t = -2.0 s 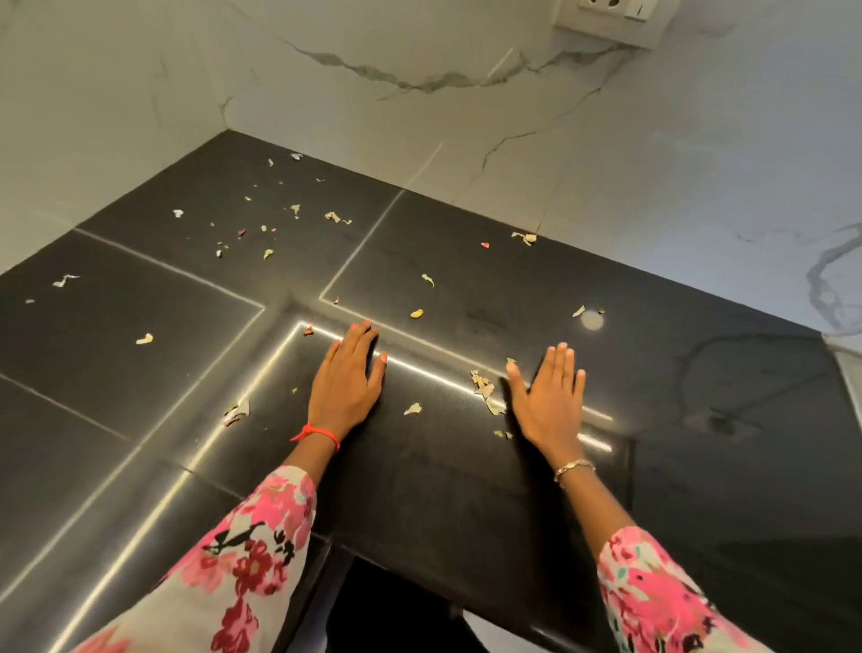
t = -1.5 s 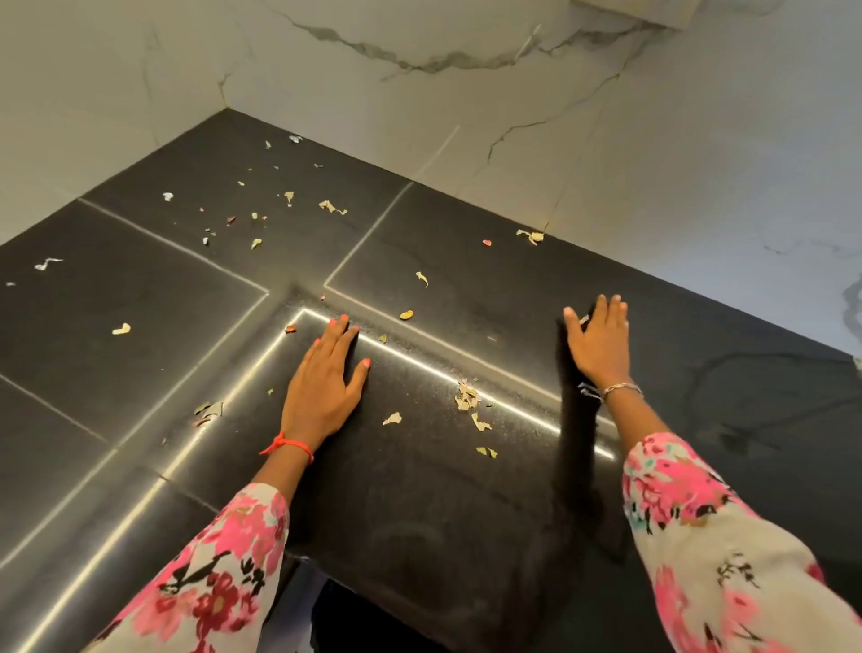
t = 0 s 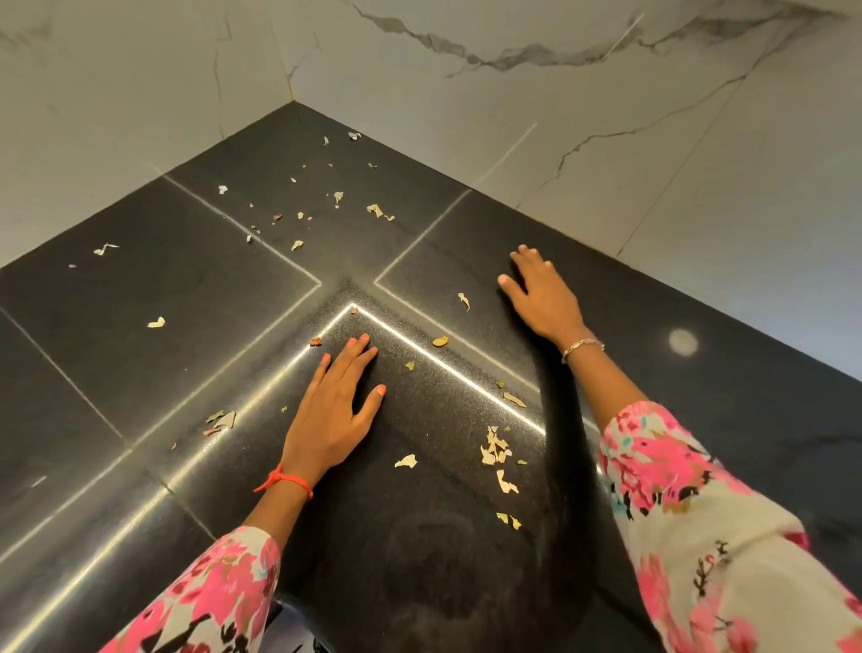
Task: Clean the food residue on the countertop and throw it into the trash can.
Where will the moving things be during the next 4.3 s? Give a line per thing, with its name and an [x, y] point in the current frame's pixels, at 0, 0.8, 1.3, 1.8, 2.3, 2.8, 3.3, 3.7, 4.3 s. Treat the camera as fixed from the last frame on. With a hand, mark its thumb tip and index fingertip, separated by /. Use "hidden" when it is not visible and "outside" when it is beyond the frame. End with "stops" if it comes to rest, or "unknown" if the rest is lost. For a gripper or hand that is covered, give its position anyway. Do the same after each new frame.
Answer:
bunch of food scraps and peels: [496, 448] [508, 478] [435, 438] [436, 436] [414, 439] [436, 446] [357, 446] [286, 445] [265, 450]
left hand: [382, 385]/[376, 343] [363, 385]/[372, 344] [367, 382]/[369, 341] [366, 379]/[369, 340] [367, 379]/[370, 340] [354, 410]/[379, 395] [357, 430]/[363, 427] [281, 425]/[285, 418] [261, 432]/[268, 418]
right hand: [504, 277]/[516, 253] [424, 431]/[399, 416] [443, 456]/[439, 409] [416, 458]/[486, 418] [437, 479]/[397, 427] [432, 448]/[418, 434] [397, 480]/[370, 440] [360, 444]/[423, 404] [395, 483]/[375, 466]

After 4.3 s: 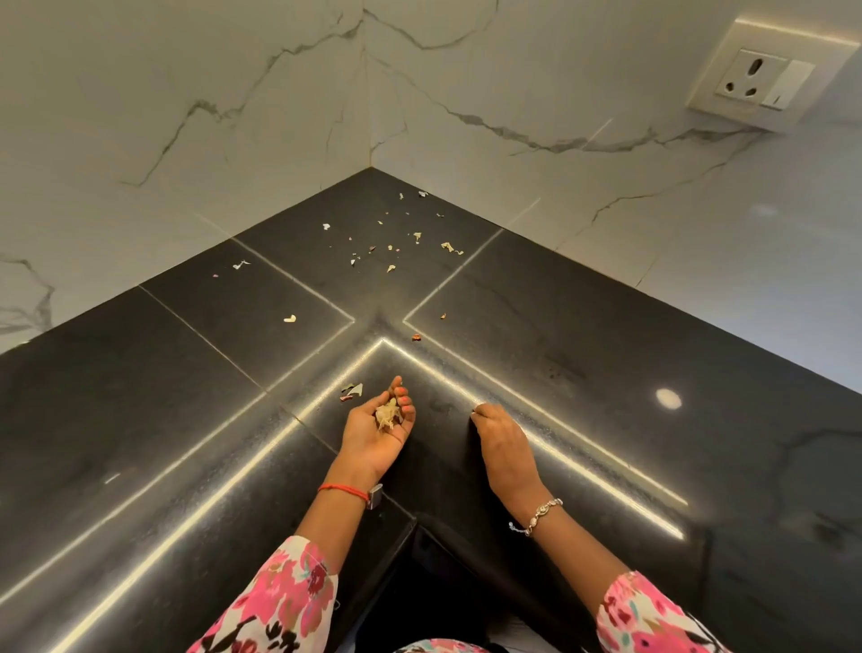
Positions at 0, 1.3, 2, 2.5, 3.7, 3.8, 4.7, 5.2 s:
bunch of food scraps and peels: [388, 413] [299, 424] [309, 433] [314, 457] [303, 489] [305, 495] outside outside
left hand: [393, 394]/[404, 379] [299, 396]/[298, 394] [312, 401]/[310, 402] [313, 426]/[324, 418] [303, 454]/[306, 450] [304, 462]/[307, 459] [418, 647]/outside outside
right hand: [490, 442]/[473, 429] [382, 341]/[403, 312] [412, 426]/[390, 403] [366, 406]/[357, 399] [390, 485]/[368, 467] [390, 465]/[375, 461] outside/[451, 646] outside

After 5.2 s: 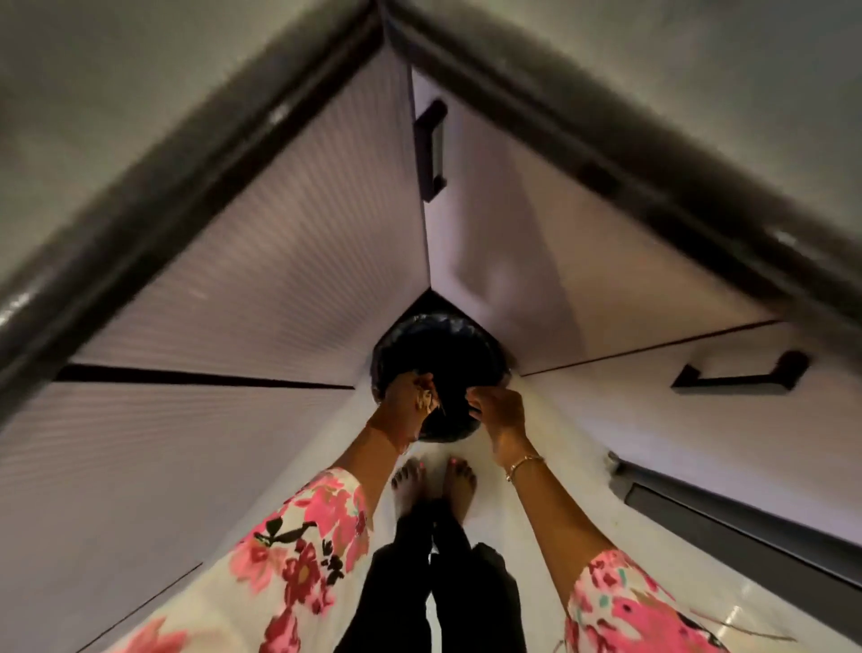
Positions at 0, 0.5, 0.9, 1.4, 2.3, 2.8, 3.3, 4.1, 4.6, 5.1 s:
bunch of food scraps and peels: [427, 399] [434, 363] hidden hidden hidden hidden hidden hidden hidden hidden
left hand: [419, 382]/[434, 377] [418, 329]/[439, 341] [449, 310]/[441, 308] outside outside outside outside outside outside outside
right hand: [472, 397]/[467, 397] [460, 355]/[459, 370] [457, 325]/[470, 315] outside outside outside outside outside outside outside

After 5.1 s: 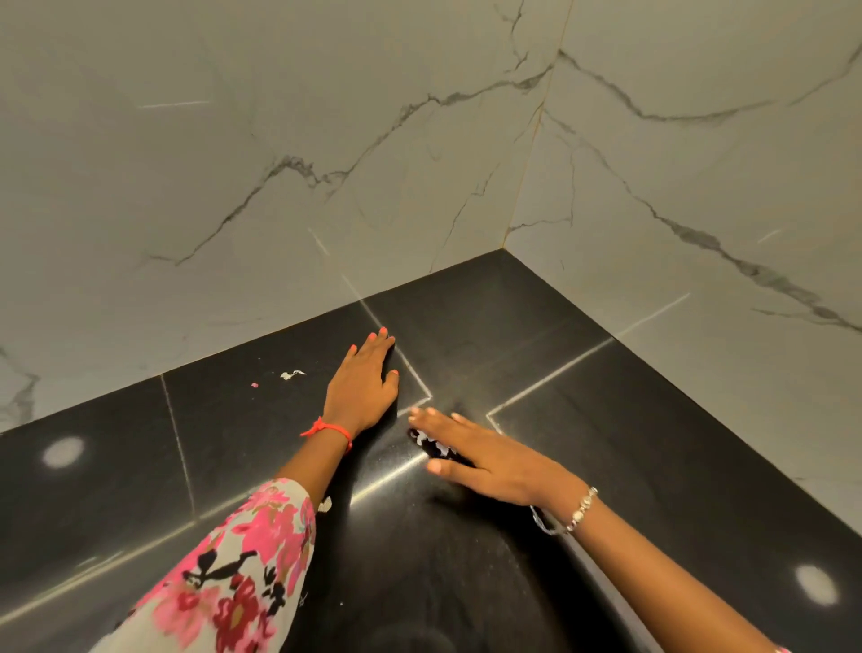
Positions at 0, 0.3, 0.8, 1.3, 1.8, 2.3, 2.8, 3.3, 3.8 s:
bunch of pale food scraps and peels: [436, 446] [473, 459] [483, 471] [475, 472] [431, 514] [415, 553] [398, 592] [400, 632] outside
left hand: [392, 368]/[392, 330] [327, 372]/[309, 336] [457, 479]/[463, 431] [393, 444]/[406, 412] [255, 517]/[261, 456] [258, 506]/[258, 453] stops
right hand: [428, 460]/[411, 408] [512, 426]/[526, 392] [524, 420]/[525, 389] [518, 423]/[527, 388] [412, 463]/[418, 412] [308, 647]/[321, 531] [324, 476]/[341, 413] [390, 618]/[378, 558] outside/[281, 645]

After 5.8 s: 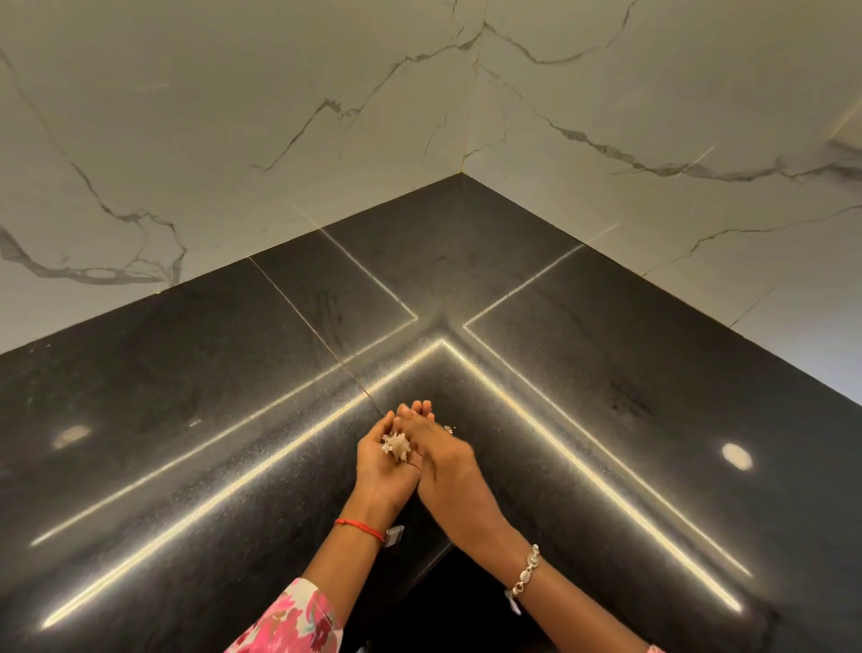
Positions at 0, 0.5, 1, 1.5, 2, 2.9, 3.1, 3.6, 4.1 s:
bunch of pale food scraps and peels: [396, 444] [371, 446] [364, 446] [375, 448] [374, 468] [446, 566] [446, 578] outside hidden
left hand: [405, 414]/[420, 407] [373, 411]/[387, 398] [365, 412]/[381, 396] [373, 416]/[395, 400] [377, 434]/[393, 422] [447, 548]/[456, 535] [461, 556]/[465, 552] [422, 651]/outside [452, 610]/[431, 613]
right hand: [420, 449]/[399, 409] [422, 436]/[448, 396] [419, 501]/[413, 477] [407, 415]/[402, 403] [430, 422]/[422, 398] [452, 562]/[424, 521] [474, 593]/[449, 572] outside [461, 645]/[474, 629]

